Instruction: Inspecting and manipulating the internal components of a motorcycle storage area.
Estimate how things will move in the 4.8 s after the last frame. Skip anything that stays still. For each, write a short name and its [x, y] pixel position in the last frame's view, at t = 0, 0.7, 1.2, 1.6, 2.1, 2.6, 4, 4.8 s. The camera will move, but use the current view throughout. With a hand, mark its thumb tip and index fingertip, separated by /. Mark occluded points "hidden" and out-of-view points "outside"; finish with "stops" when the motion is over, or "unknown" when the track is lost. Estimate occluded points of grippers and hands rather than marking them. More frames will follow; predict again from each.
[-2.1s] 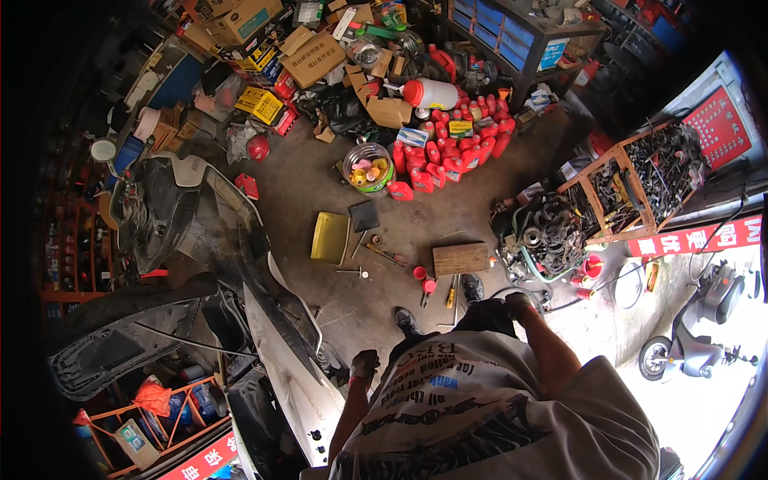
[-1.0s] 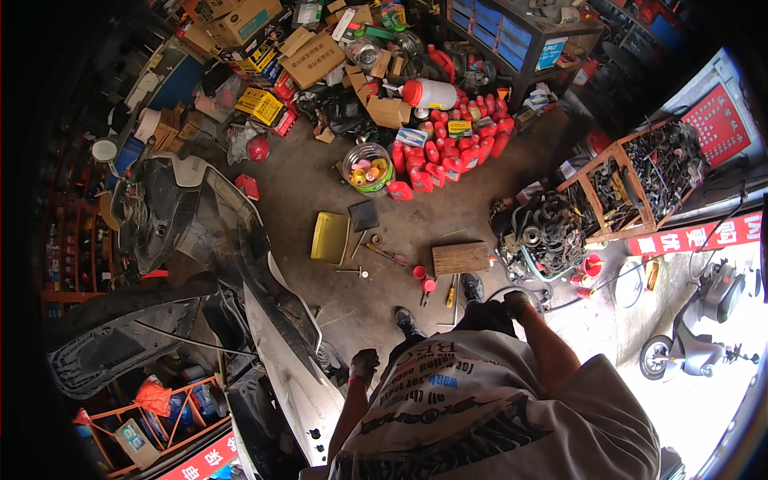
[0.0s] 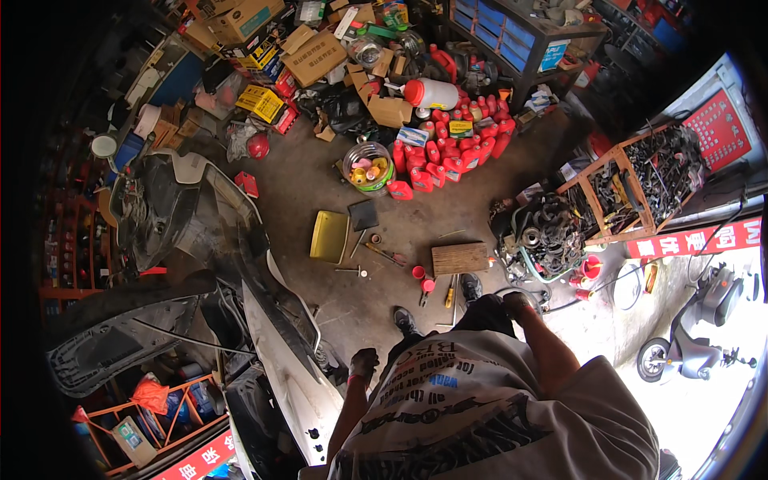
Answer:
left hand: [375, 350]/[376, 350] [375, 350]/[377, 352] [376, 352]/[377, 351] [373, 352]/[375, 353] [372, 352]/[373, 354] [373, 332]/[374, 332] [371, 336]/[371, 338] [377, 342]/[378, 347]

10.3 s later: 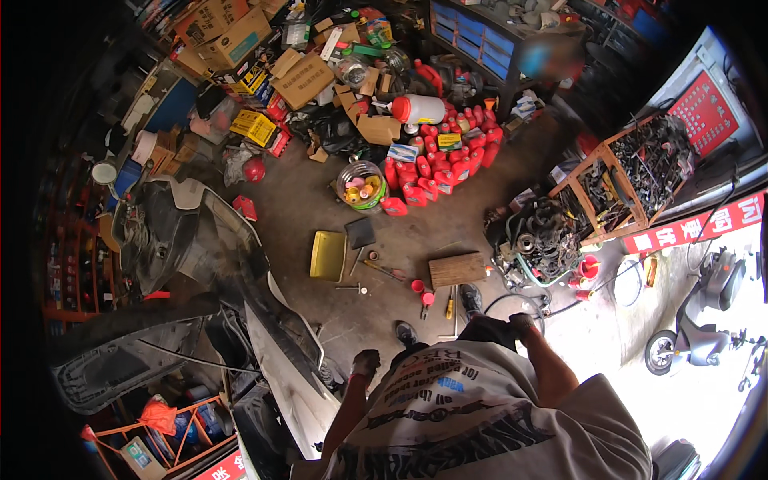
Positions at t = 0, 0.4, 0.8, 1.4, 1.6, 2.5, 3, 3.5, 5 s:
left hand: [377, 356]/[379, 361] [375, 354]/[378, 359] [375, 355]/[378, 361] [375, 354]/[378, 358] [377, 355]/[379, 359] [398, 390]/[399, 391] [299, 441]/[293, 440] outside outside
right hand: [509, 329]/[512, 328] [509, 328]/[511, 327] [509, 326]/[510, 323] [508, 324]/[511, 322] [508, 322]/[512, 322] [460, 249]/[461, 251] [446, 247]/[448, 250] [448, 249]/[451, 251] [393, 290]/[395, 289]

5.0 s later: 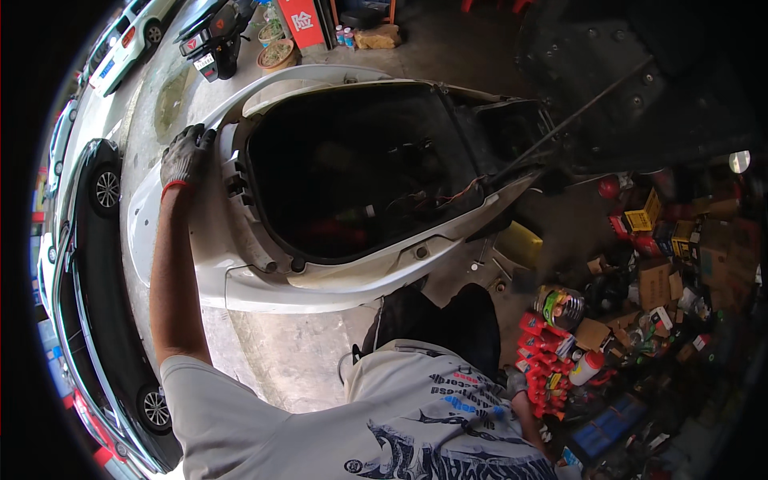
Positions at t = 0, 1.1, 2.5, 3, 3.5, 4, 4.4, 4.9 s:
left hand: [210, 131]/[200, 126] [168, 228]/[148, 225] [164, 240]/[149, 234] stops
right hand: [508, 365]/[506, 364] [481, 210]/[498, 204] [483, 179]/[492, 200] [479, 183]/[489, 202] [484, 188]/[495, 205] [486, 188]/[495, 205] [480, 186]/[490, 203] [480, 188]/[490, 191]

